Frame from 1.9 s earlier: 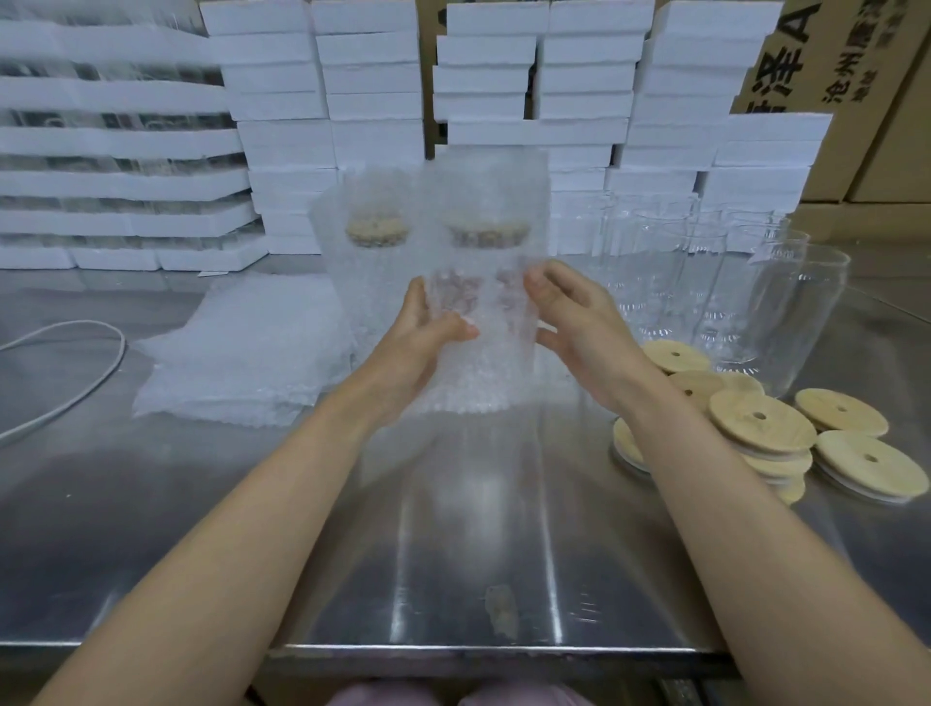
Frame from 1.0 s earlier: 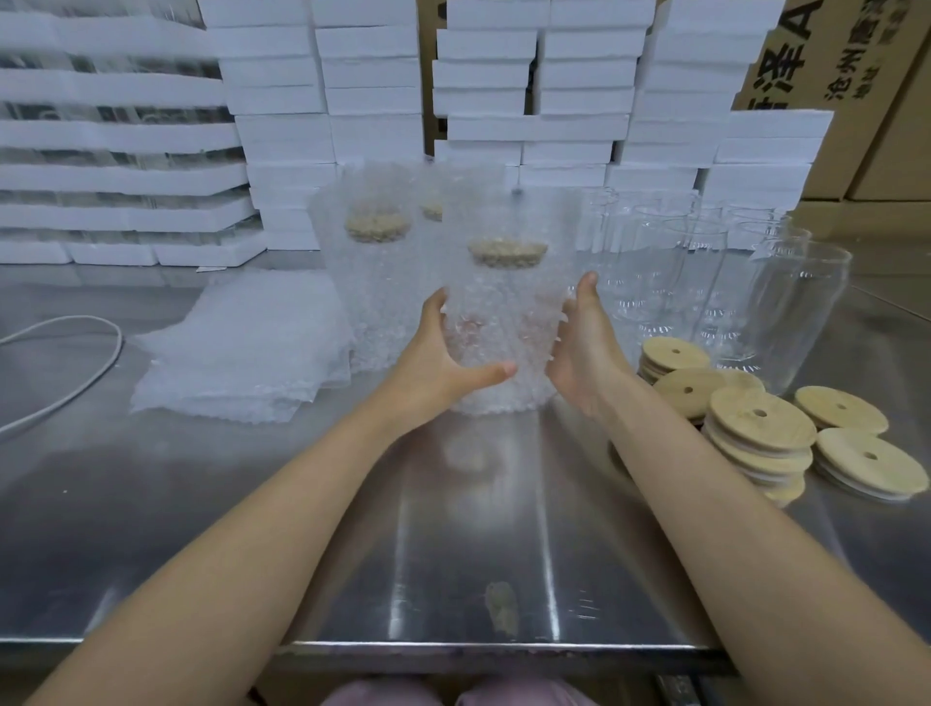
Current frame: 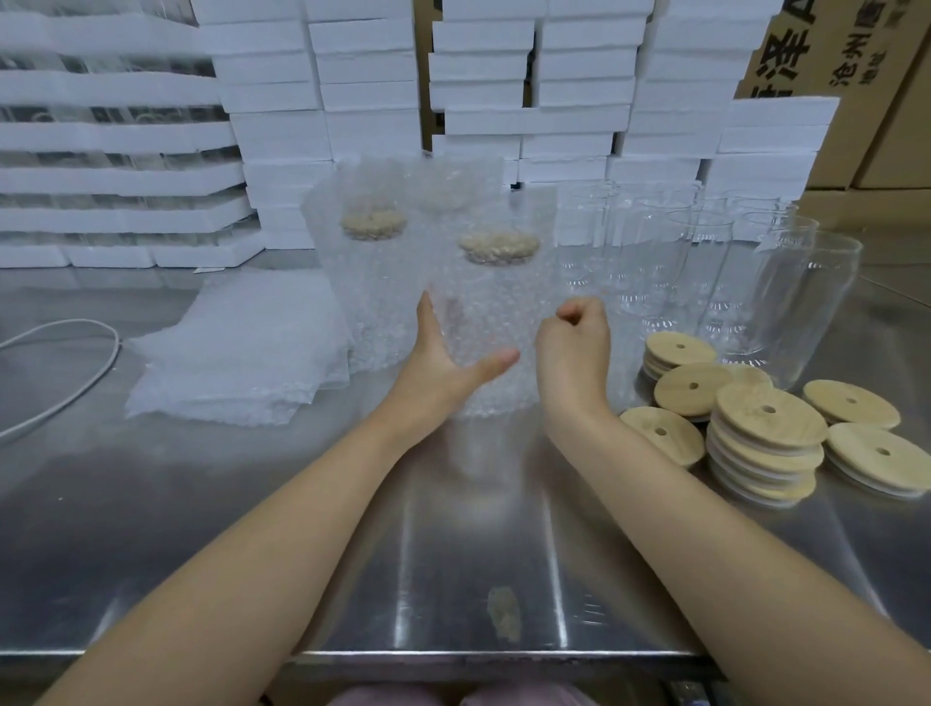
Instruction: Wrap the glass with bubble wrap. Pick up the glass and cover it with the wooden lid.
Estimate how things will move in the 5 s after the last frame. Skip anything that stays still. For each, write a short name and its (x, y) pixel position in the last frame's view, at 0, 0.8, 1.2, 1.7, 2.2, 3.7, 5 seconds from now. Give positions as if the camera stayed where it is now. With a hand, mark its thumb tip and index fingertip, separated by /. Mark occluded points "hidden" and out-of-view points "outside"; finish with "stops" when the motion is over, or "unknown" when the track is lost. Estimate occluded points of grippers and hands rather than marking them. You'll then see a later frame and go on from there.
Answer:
bubble-wrapped glass with wooden lid: (496, 320) (546, 277) (534, 253) (514, 236) (509, 227) (505, 217) (505, 217)
clear drinking glass: (583, 237) (583, 237) (583, 237) (583, 237) (583, 237) (583, 237) (567, 265)
left hand: (522, 349)/(435, 279) (509, 261)/(520, 258) (466, 274)/(479, 270) (466, 276)/(492, 272) (468, 278)/(490, 276) (516, 318)/(519, 302) (572, 300)/(517, 257)
right hand: (549, 334)/(554, 313) (503, 300)/(582, 280) (507, 288)/(575, 260) (492, 268)/(547, 243) (488, 253)/(540, 233) (545, 317)/(551, 304) (581, 301)/(596, 289)

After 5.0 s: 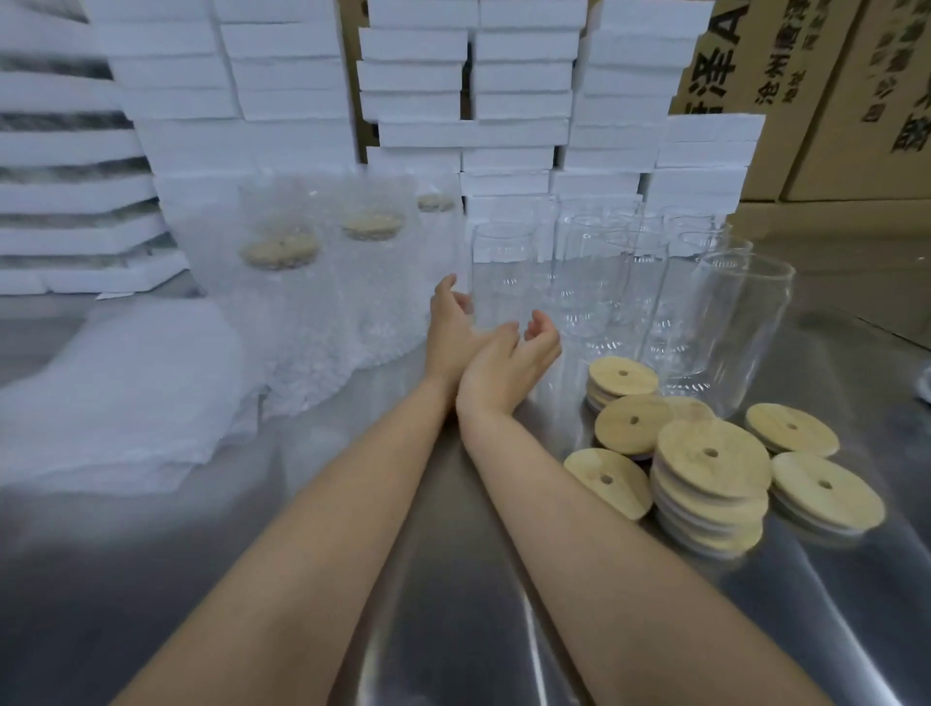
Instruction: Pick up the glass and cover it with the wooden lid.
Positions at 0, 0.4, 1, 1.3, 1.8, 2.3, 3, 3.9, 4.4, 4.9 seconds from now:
clear drinking glass: (505, 288) (460, 327) (424, 317) (432, 318) (441, 340) (445, 316) (471, 314) (457, 290) (470, 292) (465, 303)
left hand: (513, 324)/(455, 278) (467, 361)/(420, 312) (450, 335)/(406, 305) (469, 384)/(413, 308) (470, 379)/(423, 297) (467, 363)/(408, 289) (480, 359)/(430, 266) (443, 323)/(449, 342) (408, 321)/(423, 317) (394, 316)/(417, 299)
right hand: (520, 328)/(536, 314) (520, 330)/(502, 318) (466, 299)/(450, 301) (479, 295)/(447, 270) (475, 312)/(454, 303) (487, 312)/(453, 282) (496, 299)/(407, 316) (501, 295)/(475, 284) (490, 295)/(482, 289) (494, 289)/(487, 286)

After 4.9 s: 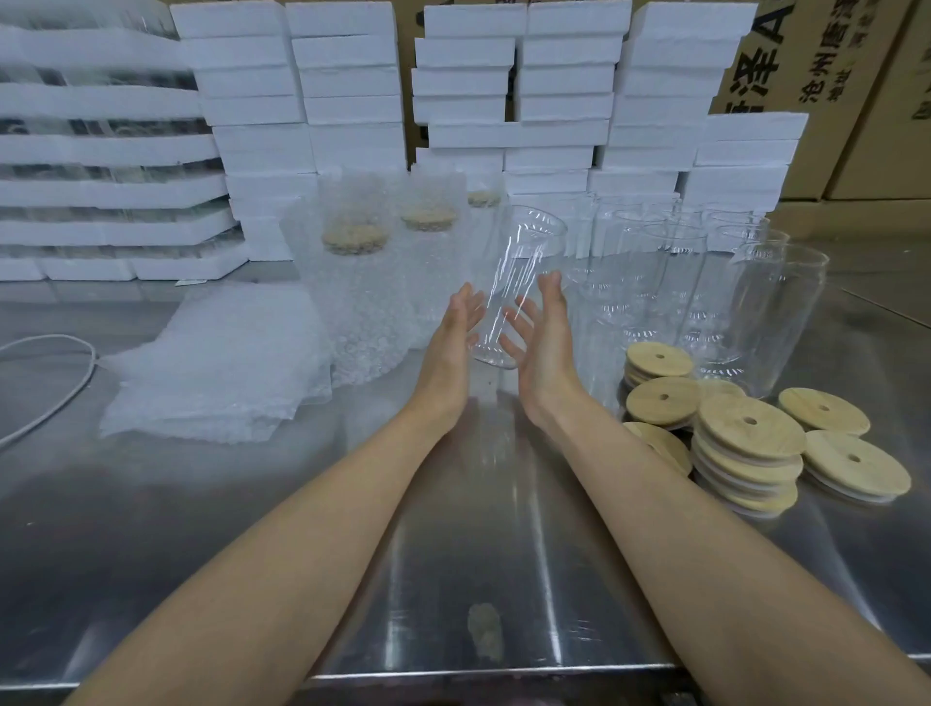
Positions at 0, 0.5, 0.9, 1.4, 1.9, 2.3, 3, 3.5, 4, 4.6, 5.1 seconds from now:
clear drinking glass: (516, 287) (488, 280) (490, 302) (497, 310) (479, 308) (464, 305) (469, 310) (475, 308) (484, 311) (497, 318) (505, 324)
round wooden lid: (659, 358) (659, 358) (659, 358) (653, 357) hidden hidden (525, 366) (547, 260) (569, 268) (527, 249) (518, 249)
left hand: (453, 297)/(470, 284) (437, 289)/(457, 283) (501, 309)/(505, 313) (475, 304)/(520, 315) (456, 284)/(490, 300) (443, 287)/(461, 298) (469, 295)/(472, 305) (483, 306)/(446, 290) (491, 312)/(457, 295) (526, 344)/(473, 284) (536, 344)/(485, 285)
right hand: (543, 274)/(534, 273) (519, 286)/(520, 259) (541, 285)/(534, 266) (585, 365)/(584, 344) (543, 365)/(547, 351) (554, 367)/(545, 357) (530, 338)/(522, 334) (561, 254)/(570, 228) (595, 243)/(574, 236) (493, 282)/(549, 218) (495, 271)/(515, 245)

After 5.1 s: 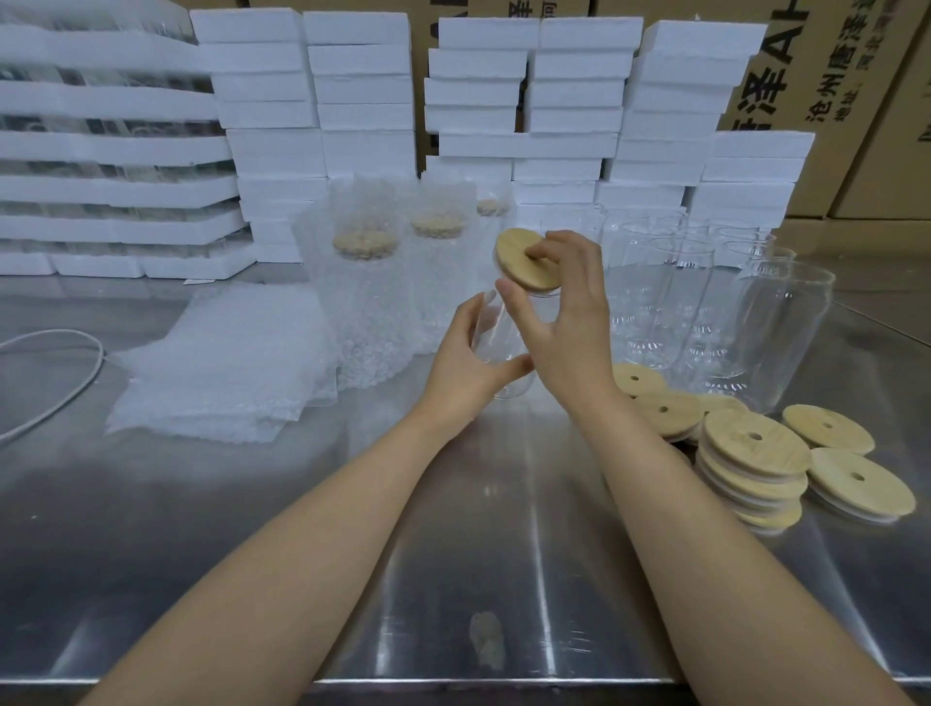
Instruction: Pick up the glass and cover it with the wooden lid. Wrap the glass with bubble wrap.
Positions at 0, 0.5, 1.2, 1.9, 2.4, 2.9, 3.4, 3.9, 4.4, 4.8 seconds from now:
clear drinking glass: (512, 332) (522, 334) (527, 339) (549, 333) (568, 329) (607, 312) (616, 306) (623, 303) (601, 310) (591, 307)
round wooden lid: (529, 259) (525, 261) (528, 268) (556, 264) (586, 260) (644, 246) (653, 237) (662, 233) (639, 238) (658, 252)
bubble wrap pouch: (230, 351) (230, 351) (234, 341) (418, 330) (434, 357) (469, 423) (499, 425) (470, 427) (454, 445) (457, 441)
left hand: (543, 353)/(493, 293) (540, 355)/(504, 311) (281, 333)/(271, 337) (483, 328)/(476, 333) (472, 379)/(482, 374) (474, 379)/(480, 370) (473, 410)/(490, 399) (427, 354)/(476, 316) (540, 391)/(489, 397) (482, 386)/(476, 406)
right hand: (504, 280)/(524, 255) (510, 276)/(506, 255) (490, 290)/(512, 269) (515, 299)/(576, 244) (544, 285)/(612, 241) (592, 259)/(674, 232) (599, 253)/(689, 223) (607, 252)/(701, 221) (588, 260)/(671, 225) (623, 253)/(674, 250)

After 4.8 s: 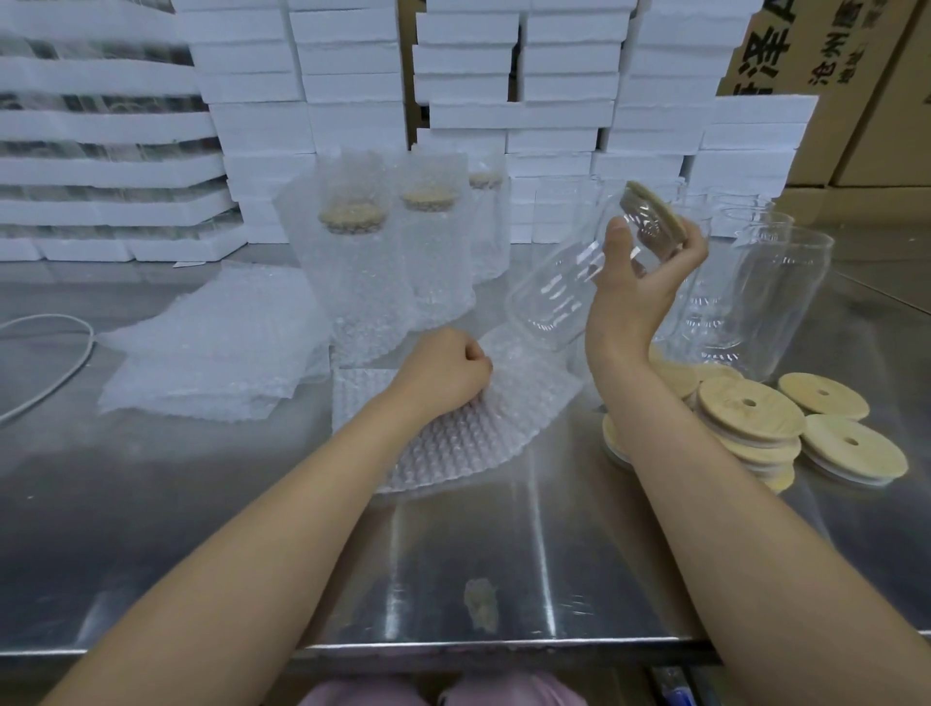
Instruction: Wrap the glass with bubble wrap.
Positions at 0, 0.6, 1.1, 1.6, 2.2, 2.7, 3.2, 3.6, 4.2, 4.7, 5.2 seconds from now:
clear drinking glass: (585, 278) (548, 300) (573, 288) (557, 285) (537, 295) (493, 315) (499, 310) (456, 301) (442, 298) (485, 297) (481, 301)
round wooden lid: (653, 218) (602, 233) (636, 232) (631, 250) (603, 244) (558, 275) (568, 263) (480, 235) (428, 224) (489, 228) (481, 231)
bubble wrap pouch: (451, 415) (439, 419) (427, 416) (435, 420) (431, 366) (436, 347) (460, 332) (452, 314) (450, 283) (485, 282) (480, 284)
left hand: (476, 360)/(471, 381) (482, 300)/(463, 308) (505, 368)/(459, 385) (480, 330)/(470, 347) (467, 284)/(475, 298) (517, 333)/(499, 253) (516, 347)/(465, 257) (506, 288)/(420, 224) (491, 262)/(395, 231) (444, 272)/(438, 246) (434, 269)/(443, 285)
right hand: (617, 220)/(669, 216) (558, 236)/(616, 229) (582, 229)/(646, 234) (595, 230)/(635, 262) (560, 234)/(611, 252) (523, 256)/(563, 292) (534, 245)/(575, 273) (493, 254)/(492, 249) (478, 271)/(500, 221) (504, 291)/(496, 259) (535, 348)/(524, 348)

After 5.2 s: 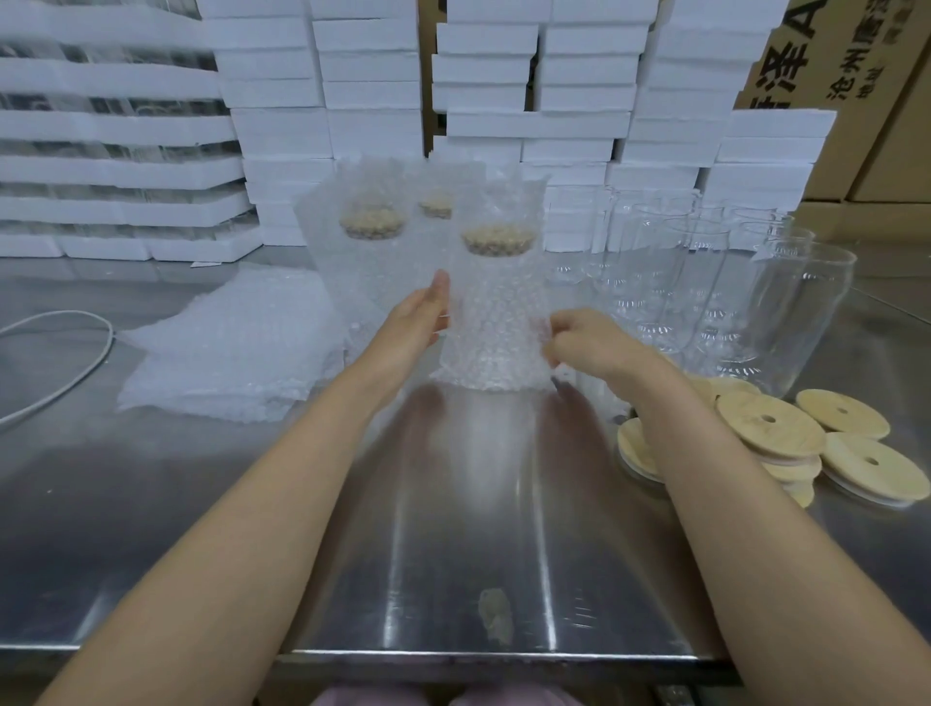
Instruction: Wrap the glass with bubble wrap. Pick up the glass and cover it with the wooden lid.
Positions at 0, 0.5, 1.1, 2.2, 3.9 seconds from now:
clear drinking glass: (495, 309) (475, 300) (487, 308) (536, 265) (512, 262)
round wooden lid: (498, 239) (462, 228) (495, 237) (540, 209) (511, 204)
bubble wrap pouch: (495, 291) (475, 284) (489, 290) (538, 252) (511, 248)
left hand: (452, 276)/(459, 292) (504, 327)/(460, 281) (434, 257)/(475, 271) (463, 301)/(487, 323) (583, 275)/(545, 244)
right hand: (549, 357)/(538, 357) (554, 355)/(552, 352) (530, 281)/(518, 281) (501, 286)/(567, 255) (593, 312)/(595, 296)

